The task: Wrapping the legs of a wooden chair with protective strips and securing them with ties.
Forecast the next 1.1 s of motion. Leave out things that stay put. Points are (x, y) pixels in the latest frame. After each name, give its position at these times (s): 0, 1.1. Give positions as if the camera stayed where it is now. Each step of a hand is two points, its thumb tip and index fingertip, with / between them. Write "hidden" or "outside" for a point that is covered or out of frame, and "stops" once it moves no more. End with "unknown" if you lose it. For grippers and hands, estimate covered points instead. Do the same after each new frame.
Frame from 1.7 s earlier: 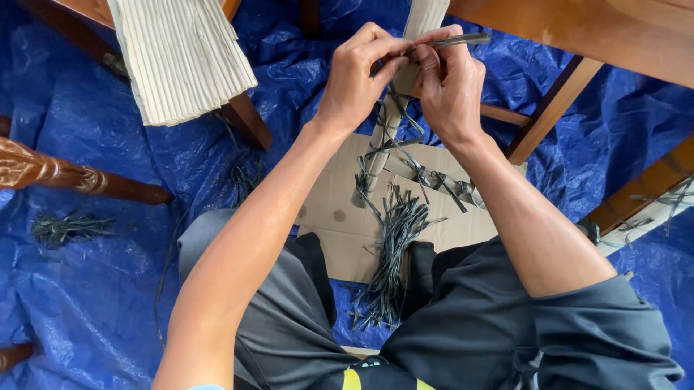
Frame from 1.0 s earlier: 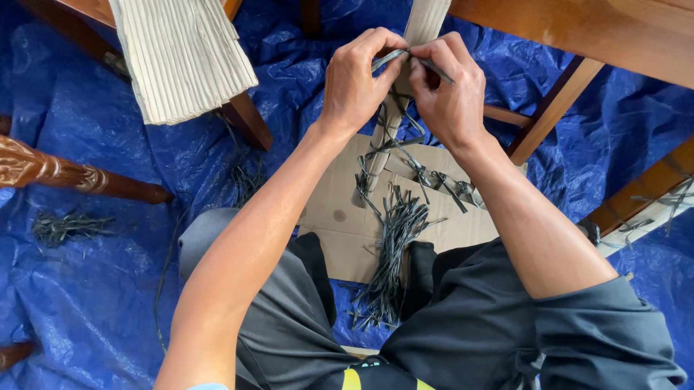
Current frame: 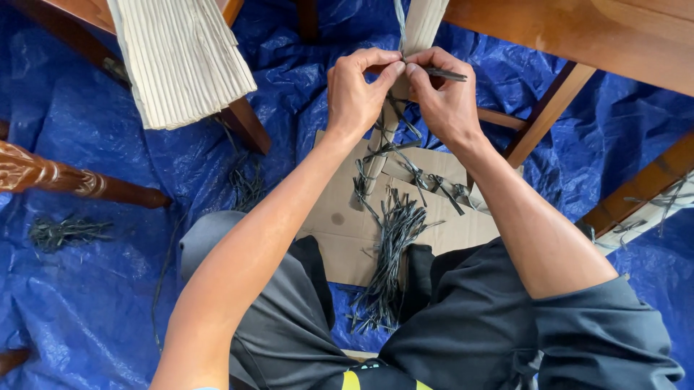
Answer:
left hand: (401, 64)/(397, 57) (389, 70)/(384, 66)
right hand: (410, 66)/(406, 68) (429, 49)/(434, 58)

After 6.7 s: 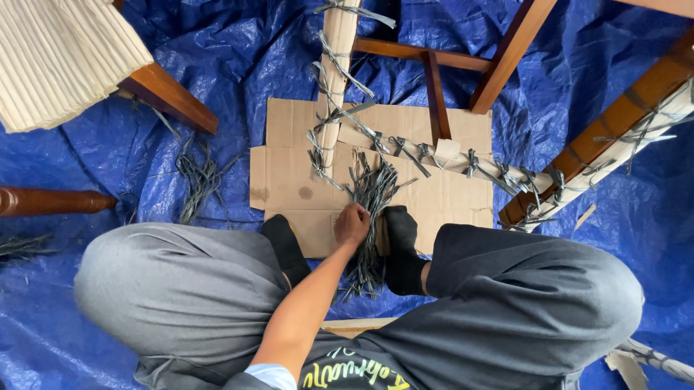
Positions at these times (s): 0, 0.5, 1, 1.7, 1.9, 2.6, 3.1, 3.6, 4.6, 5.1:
dark grey plastic tie: hidden (367, 208) (419, 186) (448, 49) (445, 64) outside outside outside outside outside
left hand: (367, 213)/(362, 213) (377, 203)/(373, 204) (428, 200)/(423, 200) outside outside outside outside outside outside (418, 3)/outside

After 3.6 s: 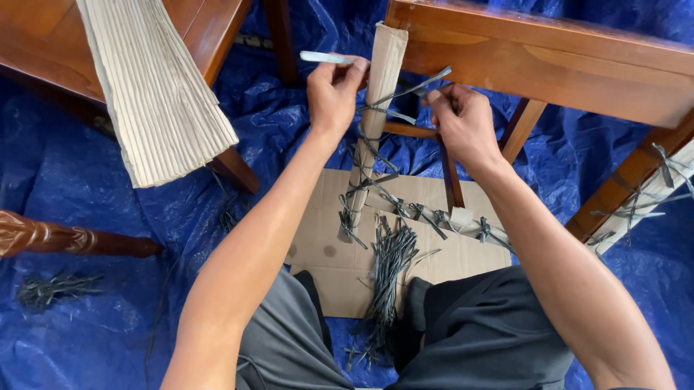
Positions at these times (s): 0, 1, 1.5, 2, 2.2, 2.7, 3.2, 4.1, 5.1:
dark grey plastic tie: (399, 85) (446, 101) (479, 112) (478, 126) (459, 130) (465, 139) (470, 129) (443, 136) (452, 138)
left hand: (361, 60)/(363, 61) (367, 48)/(357, 31) (443, 129)/(441, 104) (463, 159)/(459, 151) (462, 125)/(457, 114) (468, 127)/(463, 126) (464, 130)/(464, 121) (451, 115)/(457, 111) (462, 121)/(455, 118)
right hand: (430, 96)/(426, 106) (453, 99)/(437, 83) (475, 110)/(463, 122) (486, 116)/(473, 126) (463, 122)/(463, 131) (483, 117)/(487, 120) (487, 117)/(485, 125) (448, 136)/(452, 126) (463, 127)/(474, 122)

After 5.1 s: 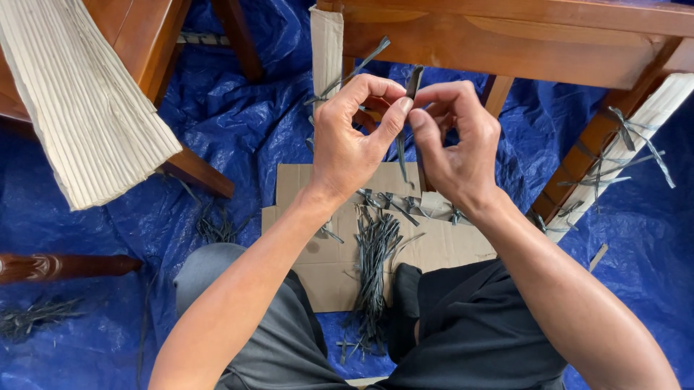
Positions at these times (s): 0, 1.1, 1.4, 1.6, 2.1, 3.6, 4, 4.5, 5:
dark grey plastic tie: (404, 122) (403, 123) (409, 117) (403, 115) (407, 113) (409, 111) (400, 128) (402, 133) (401, 139)
left hand: (408, 104)/(402, 101) (398, 98)/(396, 94) (391, 94)/(392, 97) (381, 86)/(383, 83) (394, 95)/(394, 93) (406, 112)/(400, 109) (402, 107)/(398, 103) (402, 110)/(399, 103) (401, 113)/(395, 110)
right hand: (415, 108)/(425, 102) (403, 113)/(410, 104) (409, 107)/(407, 108) (403, 113)/(400, 111) (413, 103)/(407, 109) (420, 100)/(424, 102) (414, 105)/(418, 104) (413, 107)/(417, 107) (411, 111)/(417, 111)

